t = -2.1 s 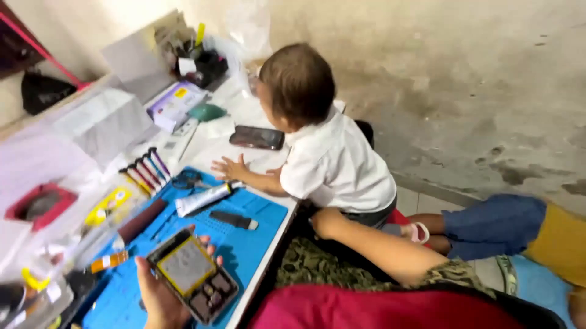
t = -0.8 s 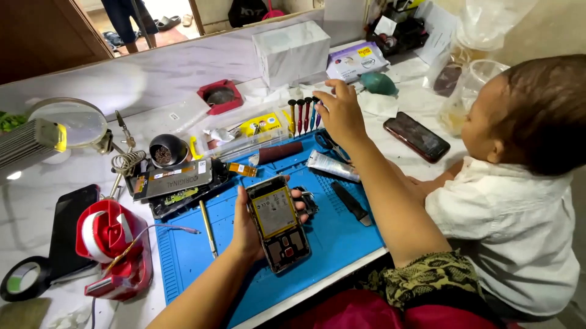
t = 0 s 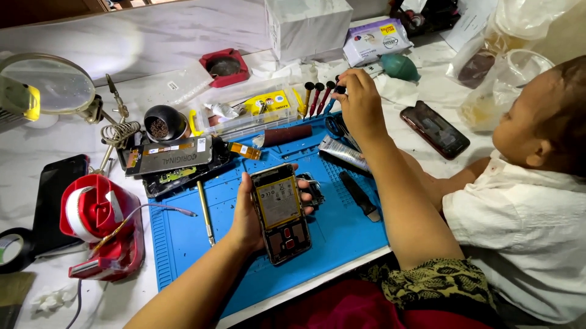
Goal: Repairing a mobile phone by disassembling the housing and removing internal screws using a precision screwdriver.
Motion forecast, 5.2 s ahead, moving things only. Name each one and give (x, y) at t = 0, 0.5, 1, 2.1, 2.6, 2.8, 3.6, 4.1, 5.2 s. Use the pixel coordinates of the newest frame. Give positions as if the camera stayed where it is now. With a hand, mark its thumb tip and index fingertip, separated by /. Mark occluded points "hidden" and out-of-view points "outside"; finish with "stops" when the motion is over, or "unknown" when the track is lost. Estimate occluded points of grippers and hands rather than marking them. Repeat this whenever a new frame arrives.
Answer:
opened phone with exposed battery: (280, 213) (281, 213) (282, 212) (261, 194) (262, 197) (261, 196) (261, 197) (260, 195) (251, 192)
blue precision screwdriver: (331, 102) (362, 83) (352, 104) (270, 178) (266, 173) (266, 174) (269, 175) (268, 174) (284, 176)
left hand: (243, 174)/(298, 166) (244, 174)/(298, 167) (248, 175)/(301, 167) (208, 163)/(267, 143) (219, 162)/(270, 145) (218, 163)/(268, 142) (221, 164)/(269, 142) (220, 165)/(267, 142) (239, 164)/(258, 143)
right hand: (331, 91)/(340, 88) (386, 66)/(387, 59) (373, 77)/(371, 70) (279, 172)/(275, 166) (277, 175)/(263, 167) (279, 175)/(263, 166) (282, 177)/(267, 170) (283, 176)/(266, 169) (280, 177)/(278, 168)

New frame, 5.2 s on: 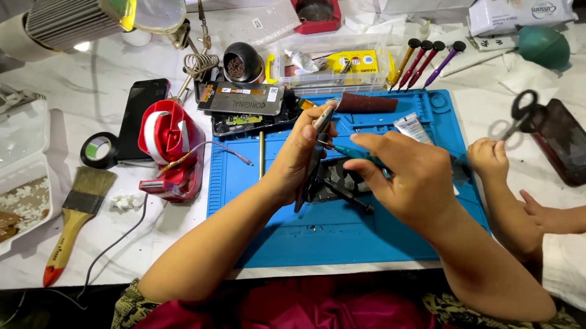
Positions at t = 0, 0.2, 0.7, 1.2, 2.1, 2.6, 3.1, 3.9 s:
opened phone with exposed battery: (313, 160) (315, 157) (321, 154) (323, 152) (299, 157) (311, 158) (309, 151) (309, 152)
blue precision screwdriver: (355, 154) (350, 152) (344, 155) (337, 158) (418, 107) (459, 81) (436, 75) (432, 71)
left hand: (310, 127)/(334, 107) (311, 130)/(337, 109) (311, 129)/(336, 113) (304, 126)/(335, 110) (279, 103)/(316, 96) (313, 120)/(339, 109) (290, 112)/(328, 104) (290, 113)/(327, 103)
right hand: (351, 154)/(352, 143) (350, 152)/(352, 154) (344, 158)/(357, 154) (337, 165)/(347, 154) unknown

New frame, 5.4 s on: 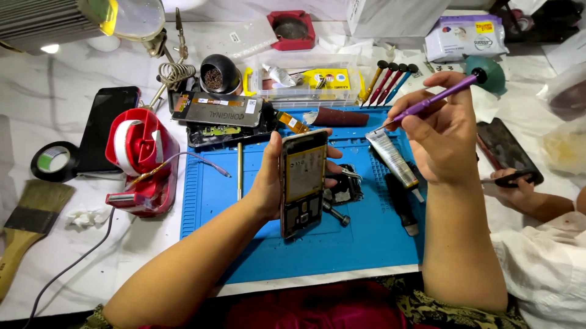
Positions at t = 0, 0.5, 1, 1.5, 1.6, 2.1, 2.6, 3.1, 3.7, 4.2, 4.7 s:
opened phone with exposed battery: (303, 184) (313, 195) (316, 207) (316, 209) (317, 209) (319, 211) (317, 211) (319, 211) (323, 218) (324, 220) (324, 223)
purple precision screwdriver: (436, 98) (385, 142) (362, 173) (364, 173) (365, 174) (363, 170) (370, 178) (368, 180) (364, 175) (369, 186) (360, 197)
left hand: (268, 132)/(327, 129) (278, 141)/(347, 152) (297, 153)/(347, 178) (296, 156)/(348, 173) (298, 157)/(347, 175) (297, 157)/(341, 171) (296, 157)/(343, 173) (297, 159)/(349, 177) (301, 161)/(347, 180) (301, 162)/(347, 179) (302, 164)/(353, 193)
right hand: (407, 117)/(432, 83) (357, 153)/(401, 111) (333, 177)/(393, 176) (333, 179)/(398, 180) (334, 179)/(397, 179) (327, 172)/(392, 174) (337, 179)/(416, 189) (334, 177)/(410, 192) (330, 180)/(390, 182) (336, 184)/(390, 199) (329, 185)/(373, 202)

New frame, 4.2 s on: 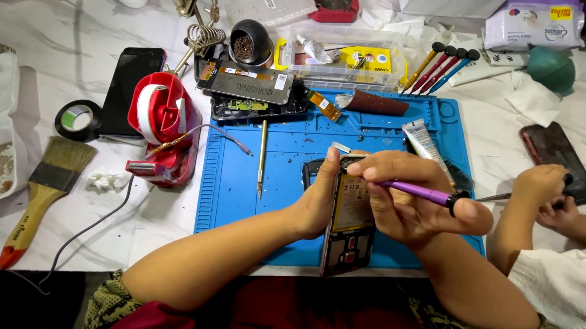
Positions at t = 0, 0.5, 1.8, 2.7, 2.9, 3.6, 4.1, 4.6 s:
opened phone with exposed battery: (350, 217) (349, 219) (339, 194) (337, 194) (338, 194) (338, 195) (326, 214) (291, 198)
purple precision screwdriver: (414, 189) (403, 200) (474, 75) (451, 72) hidden hidden hidden hidden
red precision screwdriver: (431, 71) (431, 71) (431, 71) (431, 71) (431, 71) (428, 92) stops
left hand: (332, 150)/(381, 175) (332, 153)/(385, 190) (318, 138)/(375, 153) (318, 138)/(374, 152) (318, 138)/(372, 152) (319, 140)/(372, 151) (355, 151)/(383, 189) (329, 155)/(324, 155)
right hand: (373, 180)/(445, 210) (365, 182)/(423, 211) (461, 86)/(504, 52) (446, 84)/(471, 48) (438, 78)/(455, 41) (435, 78)/(448, 73) (447, 75)/(457, 69) (442, 70)/(456, 67)

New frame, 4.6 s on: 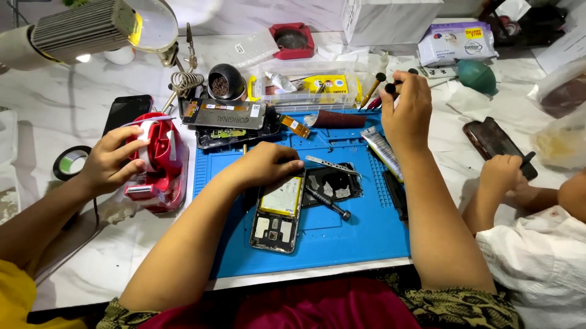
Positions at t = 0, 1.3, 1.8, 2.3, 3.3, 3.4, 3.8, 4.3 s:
opened phone with exposed battery: (278, 208) hidden hidden (275, 197) stops
red precision screwdriver: (377, 100) hidden hidden (344, 60) (305, 108) (305, 108) (303, 109) (325, 107)
left hand: (305, 164)/(302, 166) (268, 112)/(259, 115) (302, 97)/(290, 98) (297, 130)/(295, 107) (281, 102)/(283, 98) (281, 102)/(283, 98) (278, 99)/(279, 95) (289, 113)/(279, 116)

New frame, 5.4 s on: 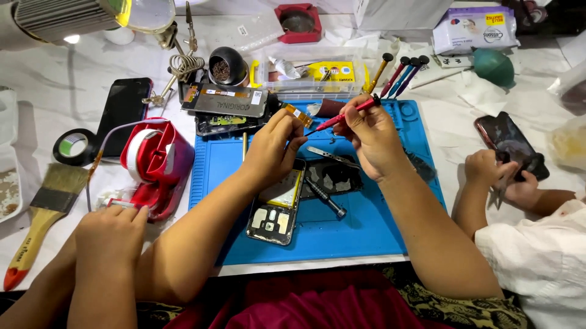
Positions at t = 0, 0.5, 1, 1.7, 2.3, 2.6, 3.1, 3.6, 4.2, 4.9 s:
red precision screwdriver: (341, 117) (346, 117) (354, 111) (341, 123) (346, 120) (347, 119) (351, 117) (348, 118) (345, 121) (394, 98)
left hand: (305, 133)/(298, 139) (311, 137)/(304, 143) (303, 129)/(303, 139) (314, 142)/(307, 141) (317, 145)/(308, 148) (317, 145)/(308, 149) (317, 146)/(309, 147) (316, 146)/(307, 146) (315, 146)/(308, 149) (316, 148)/(310, 152)
right hand: (348, 106)/(345, 111) (354, 102)/(353, 110) (371, 94)/(367, 104) (343, 110)/(341, 120) (355, 102)/(349, 112) (354, 103)/(348, 113) (358, 101)/(352, 109) (355, 102)/(350, 111) (356, 104)/(351, 115) (414, 81)/(401, 93)

